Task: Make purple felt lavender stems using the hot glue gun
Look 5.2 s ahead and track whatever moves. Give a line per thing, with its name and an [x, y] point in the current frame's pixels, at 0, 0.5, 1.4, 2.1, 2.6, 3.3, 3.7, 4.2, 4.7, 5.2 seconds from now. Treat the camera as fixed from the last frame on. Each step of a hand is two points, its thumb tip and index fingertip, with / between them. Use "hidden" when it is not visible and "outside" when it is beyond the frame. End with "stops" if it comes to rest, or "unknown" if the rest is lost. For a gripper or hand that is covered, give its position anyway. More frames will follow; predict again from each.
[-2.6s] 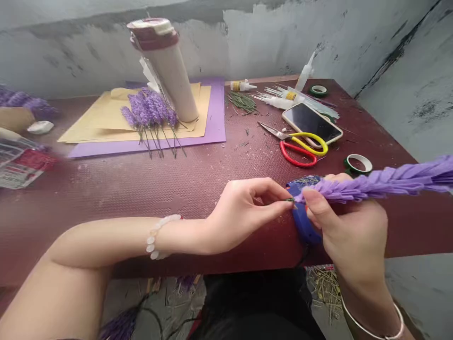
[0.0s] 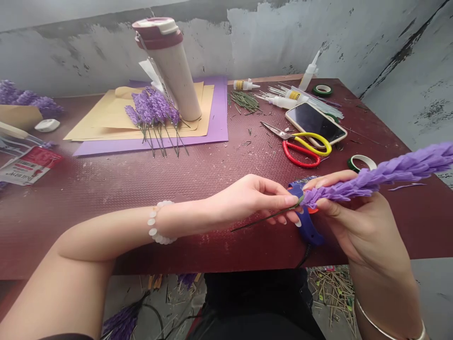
purple felt lavender stem: [357, 185] [359, 181] [354, 176] [359, 177] [359, 177] [356, 183] [361, 181] [362, 181] [354, 175] [361, 177]
left hand: [319, 204]/[302, 217] [316, 208]/[303, 224] [328, 207]/[299, 226] [316, 210]/[299, 217] [313, 206]/[297, 214] [324, 211]/[299, 211] [297, 201]/[293, 207] [303, 208]/[296, 213] [319, 207]/[299, 218] [300, 208]/[296, 209]
right hand: [306, 197]/[318, 189] [305, 194]/[317, 187] [305, 192]/[320, 182] [303, 189]/[316, 185] [304, 193]/[307, 190] [305, 194]/[306, 194] [303, 191]/[311, 191] [318, 198]/[312, 189] [298, 201]/[306, 195] [295, 194]/[310, 191]

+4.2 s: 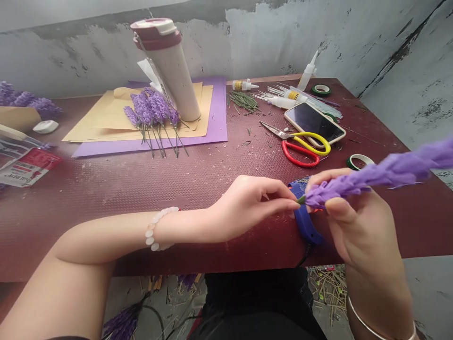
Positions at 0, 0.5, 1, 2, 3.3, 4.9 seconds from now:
purple felt lavender stem: [361, 179] [353, 174] [361, 175] [372, 166] [260, 103] [260, 103]
left hand: [302, 208]/[295, 212] [319, 206]/[299, 218] [300, 207]/[296, 208] [293, 192]/[294, 187] [227, 124]/[229, 131] [245, 129]/[247, 135]
right hand: [317, 197]/[311, 188] [298, 200]/[305, 194] [295, 194]/[309, 190] unknown

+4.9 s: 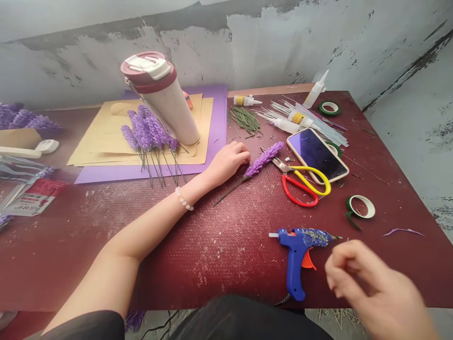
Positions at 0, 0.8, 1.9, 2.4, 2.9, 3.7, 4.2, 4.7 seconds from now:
blue hot glue gun: [297, 250] [303, 253] [325, 222] [323, 218] [321, 217] [333, 229] [324, 239] [323, 238]
small piece of green floral tape: hidden hidden [292, 228] [287, 227] [282, 220] [275, 198] stops
left hand: [246, 159]/[247, 165] [271, 191]/[269, 182] [299, 233]/[282, 237] [300, 229]/[282, 240] [286, 215]/[270, 231] [278, 200]/[269, 209] [277, 196]/[267, 206] [277, 197]/[268, 205]
right hand: [321, 263]/[335, 283] [292, 262]/[312, 265] [295, 224]/[296, 213] [289, 218]/[294, 212] [281, 219]/[291, 212] [299, 226]/[300, 227] [293, 234]/[293, 249] [292, 232]/[291, 248]

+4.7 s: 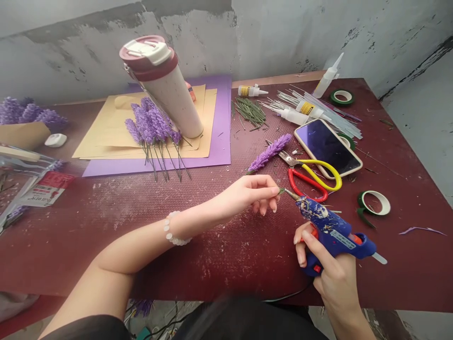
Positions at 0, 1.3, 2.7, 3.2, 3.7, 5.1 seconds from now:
purple felt lavender stem: [263, 158] [263, 158] [263, 158] [263, 158] [263, 158] [276, 160]
blue hot glue gun: [332, 235] [332, 238] [330, 238] [318, 231] [260, 227] [258, 228]
small piece of green floral tape: [281, 191] [281, 192] [281, 192] [257, 148] [254, 151] [264, 187]
left hand: [284, 191]/[274, 200] [284, 192]/[274, 202] [285, 194]/[274, 204] [259, 153]/[253, 164] [252, 153]/[251, 161] [262, 185]/[251, 192]
right hand: [299, 228]/[298, 244] [296, 231]/[300, 250] [297, 230]/[301, 248] [293, 242]/[296, 226] [263, 249]/[269, 226] [271, 146]/[280, 146]

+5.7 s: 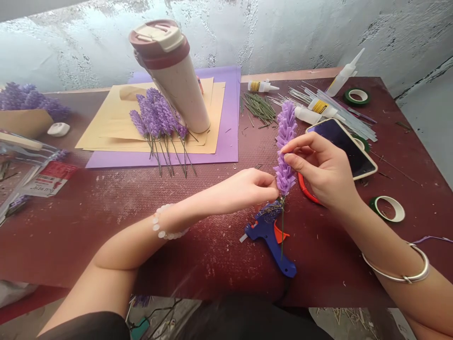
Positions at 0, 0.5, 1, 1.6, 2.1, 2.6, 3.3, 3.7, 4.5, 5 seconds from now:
purple felt lavender stem: [285, 168] [285, 168] [285, 168] [288, 164] [297, 159] [291, 164] [297, 162] [298, 162] [301, 134] [309, 147]
small piece of green floral tape: [281, 197] [283, 197] [283, 197] [284, 191] [286, 180] [279, 189] [285, 185] [286, 190] [278, 168] [285, 177]
left hand: [279, 195]/[261, 196] [287, 194]/[273, 206] [297, 193]/[266, 201] [302, 188]/[276, 202] [288, 176]/[278, 187] [291, 173]/[276, 186] [294, 187]/[283, 200] [299, 191]/[288, 204] [285, 174]/[274, 184] [297, 183]/[286, 196]
right hand: [280, 155]/[285, 155] [278, 155]/[285, 154] [279, 153]/[286, 153] [285, 150]/[292, 150] [295, 144]/[304, 144] [283, 151]/[294, 154] [290, 148]/[303, 150] [295, 147]/[306, 151] [284, 171]/[289, 167] [281, 180]/[284, 176]

